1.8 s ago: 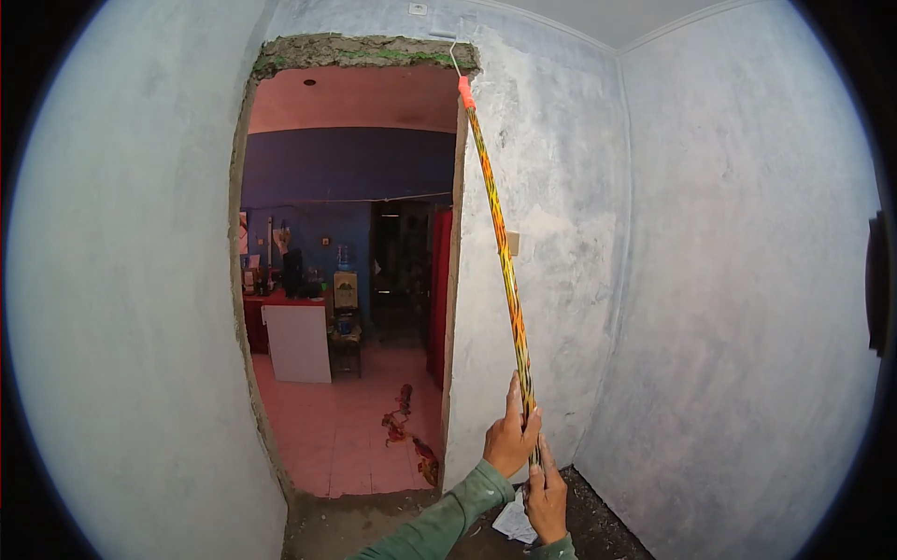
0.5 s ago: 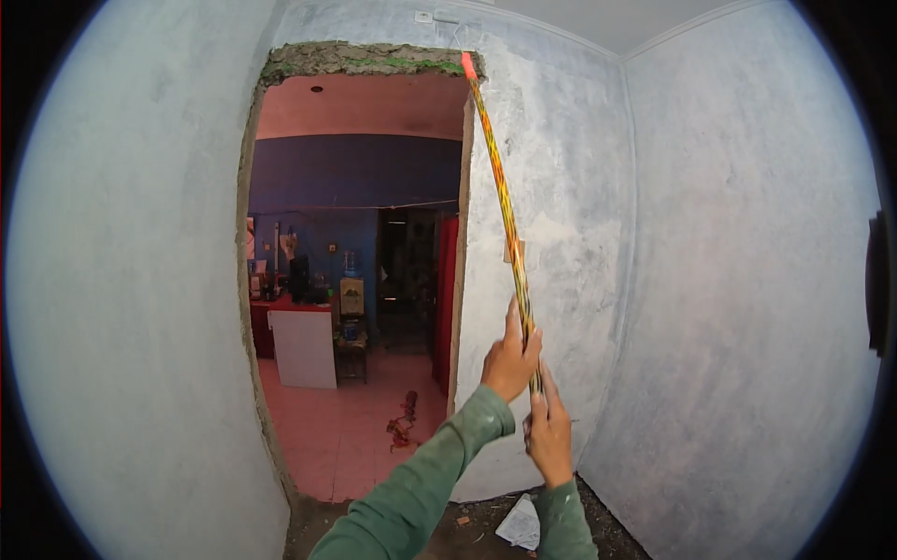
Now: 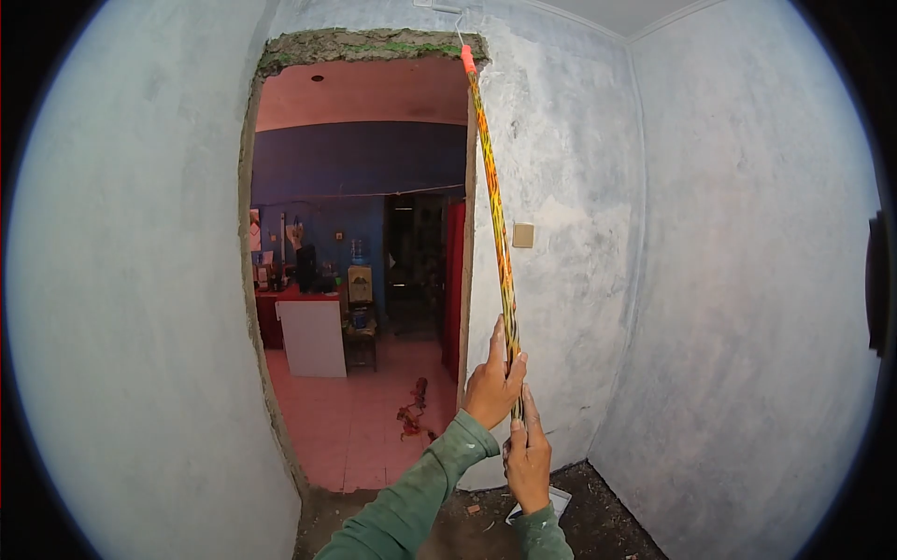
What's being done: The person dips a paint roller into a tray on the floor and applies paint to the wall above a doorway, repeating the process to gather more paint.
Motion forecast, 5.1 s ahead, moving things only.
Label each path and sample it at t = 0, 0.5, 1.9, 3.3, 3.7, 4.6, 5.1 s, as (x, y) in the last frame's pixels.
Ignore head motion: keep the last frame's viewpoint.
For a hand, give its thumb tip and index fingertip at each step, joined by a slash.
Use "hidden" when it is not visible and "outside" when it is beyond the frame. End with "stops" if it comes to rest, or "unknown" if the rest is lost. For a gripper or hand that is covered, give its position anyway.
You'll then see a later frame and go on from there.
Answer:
paint roller on a long yellow-orange patterned pole: (499, 231) (489, 234) (487, 237) (495, 180) (490, 176) (484, 200) (486, 194)
left hand: (521, 364)/(498, 324) (510, 372)/(487, 333) (510, 378)/(486, 336) (519, 283)/(497, 246) (512, 278)/(491, 242) (508, 311)/(486, 273) (510, 298)/(489, 262)
right hand: (520, 427)/(527, 396) (505, 434)/(516, 403) (504, 437)/(513, 408) (512, 350)/(521, 321) (505, 344)/(512, 316) (503, 371)/(511, 344) (507, 361)/(513, 334)

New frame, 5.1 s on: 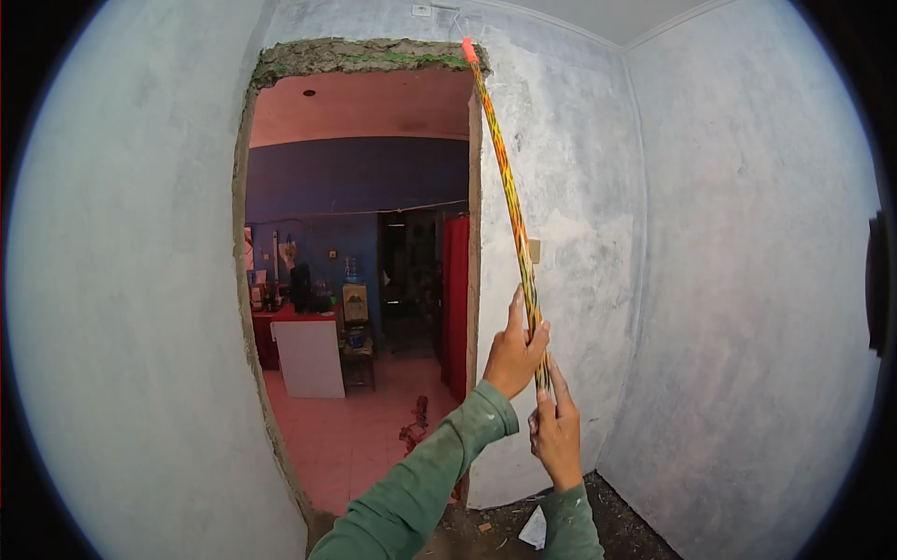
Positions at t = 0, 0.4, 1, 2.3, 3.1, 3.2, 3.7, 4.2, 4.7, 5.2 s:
paint roller on a long yellow-orange patterned pole: (514, 213) (517, 202) (527, 200) (535, 238) (538, 283) (540, 276) (546, 230) (542, 288) (564, 289) (549, 285)
left hand: (542, 322)/(517, 284) (545, 306)/(519, 269) (555, 308)/(527, 272) (493, 415)/(480, 391) (564, 423)/(550, 391) (572, 411)/(556, 383) (578, 346)/(560, 321) (574, 410)/(561, 393) (597, 405)/(580, 382) (582, 404)/(564, 380)
right hand: (544, 389)/(546, 359) (547, 374)/(550, 343) (560, 369)/(565, 340) (565, 413)/(571, 384) (566, 483)/(573, 455) (568, 474)/(574, 445) (579, 421)/(582, 390) (571, 509)/(569, 486) (593, 502)/(590, 479) (587, 498)/(582, 476)

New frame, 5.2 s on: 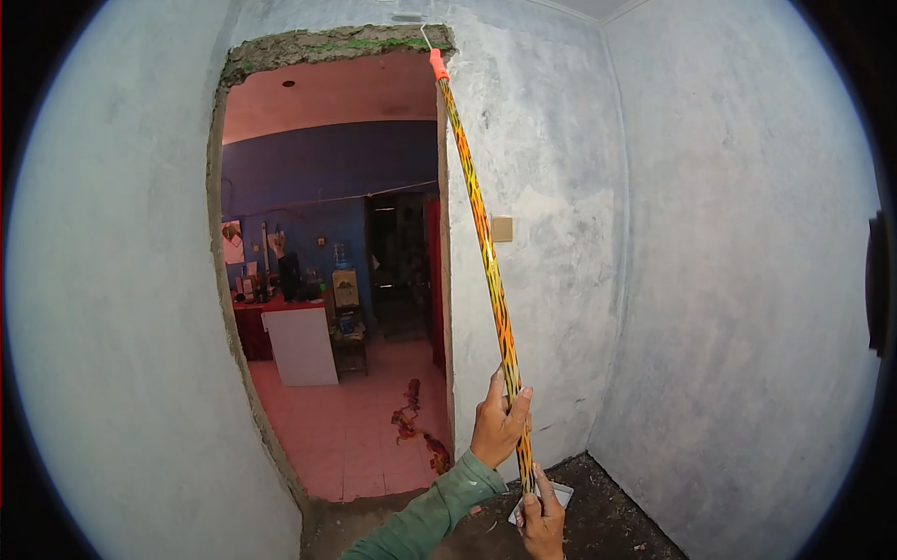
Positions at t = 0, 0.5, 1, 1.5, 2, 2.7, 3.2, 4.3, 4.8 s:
paint roller on a long yellow-orange patterned pole: (491, 263) (472, 239) (474, 265) (493, 264) (508, 270) (508, 252) (512, 235) (508, 202) (499, 176)
left hand: (528, 391)/(512, 364) (508, 342)/(495, 319) (510, 378)/(498, 354) (528, 408)/(514, 378) (543, 394)/(528, 366) (541, 352)/(526, 332) (545, 325)/(535, 315) (537, 273)/(526, 260) (528, 236)/(517, 225)
right hand: (533, 492)/(532, 467) (512, 455)/(522, 425) (512, 477)/(520, 450) (526, 505)/(532, 478) (544, 494)/(546, 468) (544, 456)/(550, 429) (552, 429)/(555, 403) (548, 369)/(553, 345) (536, 324)/(541, 302)

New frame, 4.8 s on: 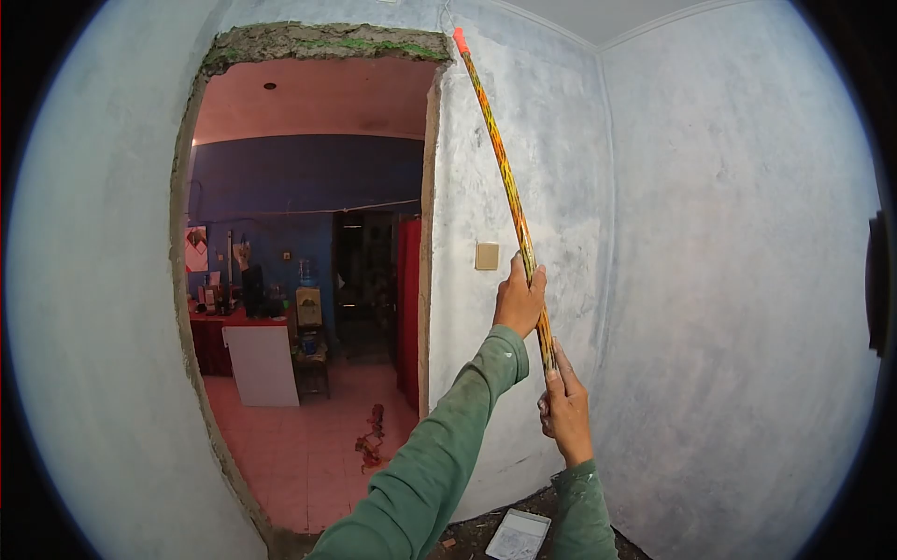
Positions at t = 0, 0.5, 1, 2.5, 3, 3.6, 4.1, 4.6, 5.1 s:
paint roller on a long yellow-orange patterned pole: (513, 199) (507, 236) (524, 298) (536, 290) (530, 287) (524, 291) (523, 251) (523, 216) (527, 206)
left hand: (540, 269)/(525, 256) (535, 328)/(518, 308) (561, 426)/(542, 403) (571, 404)/(553, 386) (565, 401)/(548, 384) (558, 402)/(541, 385) (552, 341)/(540, 330) (546, 287)/(536, 280) (548, 272)/(535, 266)
right hand: (552, 371)/(554, 345) (541, 425)/(544, 399) (562, 512)/(564, 488) (580, 491)/(581, 466) (574, 489)/(574, 464) (565, 493)/(567, 466) (558, 445)/(562, 413) (557, 389)/(561, 359) (562, 376)/(566, 344)

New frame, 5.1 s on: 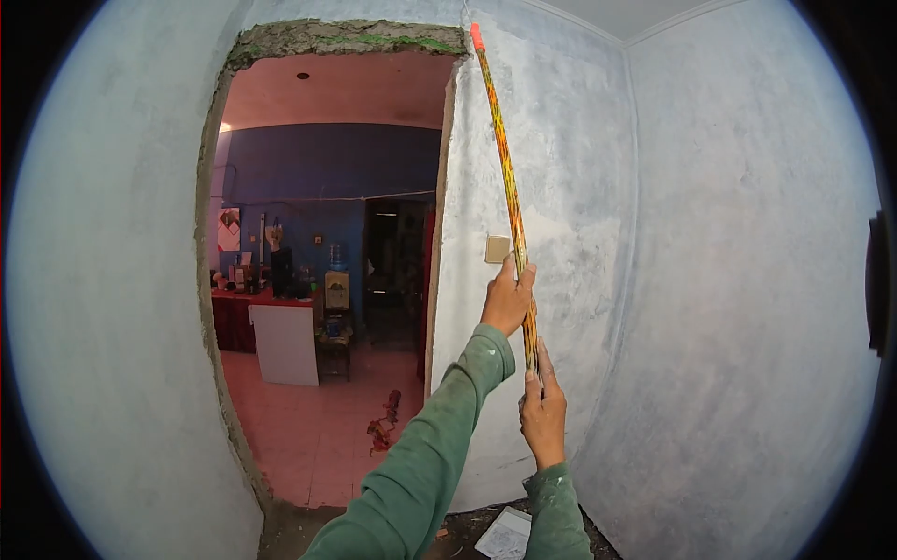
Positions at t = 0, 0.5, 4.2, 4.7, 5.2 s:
paint roller on a long yellow-orange patterned pole: (512, 200) (512, 282) hidden hidden hidden
left hand: (531, 268)/(523, 262) (535, 398)/(525, 380) unknown
right hand: (533, 376)/(542, 343) (525, 492)/(537, 464) unknown

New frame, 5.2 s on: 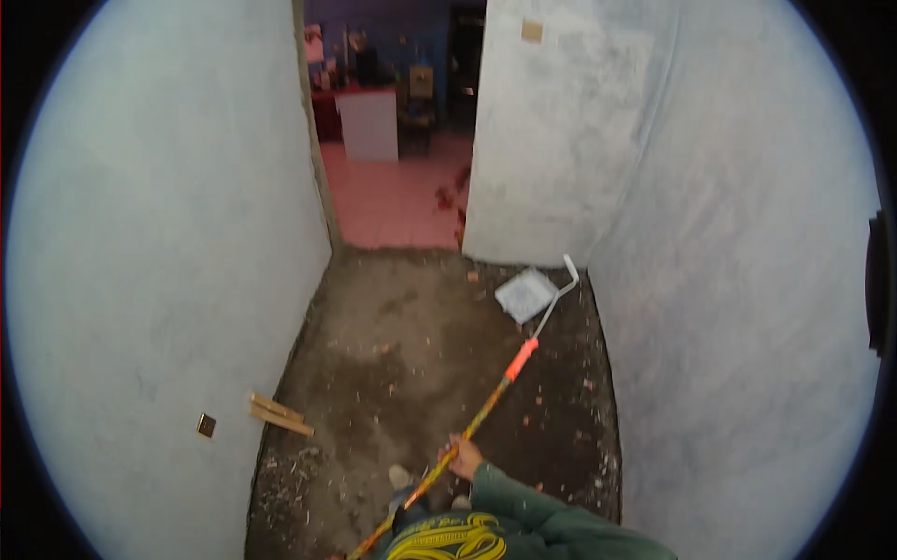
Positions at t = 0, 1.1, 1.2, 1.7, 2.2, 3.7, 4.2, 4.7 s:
paint roller on a long yellow-orange patterned pole: (460, 444) (423, 309) (434, 288) (465, 247) (449, 254) (492, 234) (507, 225) (493, 226)
left hand: outside/(341, 557) (291, 350)/(284, 340) (313, 300)/(307, 296) (369, 207)/(364, 215) (350, 222)/(344, 232) (388, 187)/(382, 208) (484, 167)/(472, 163) (466, 158)/(458, 157)
right hand: (452, 434)/(452, 441) (460, 307)/(454, 309) (467, 302)/(464, 301) (485, 278)/(482, 278) (472, 278)/(468, 280) (501, 260)/(499, 260) (514, 258)/(512, 260) (506, 259)/(504, 263)

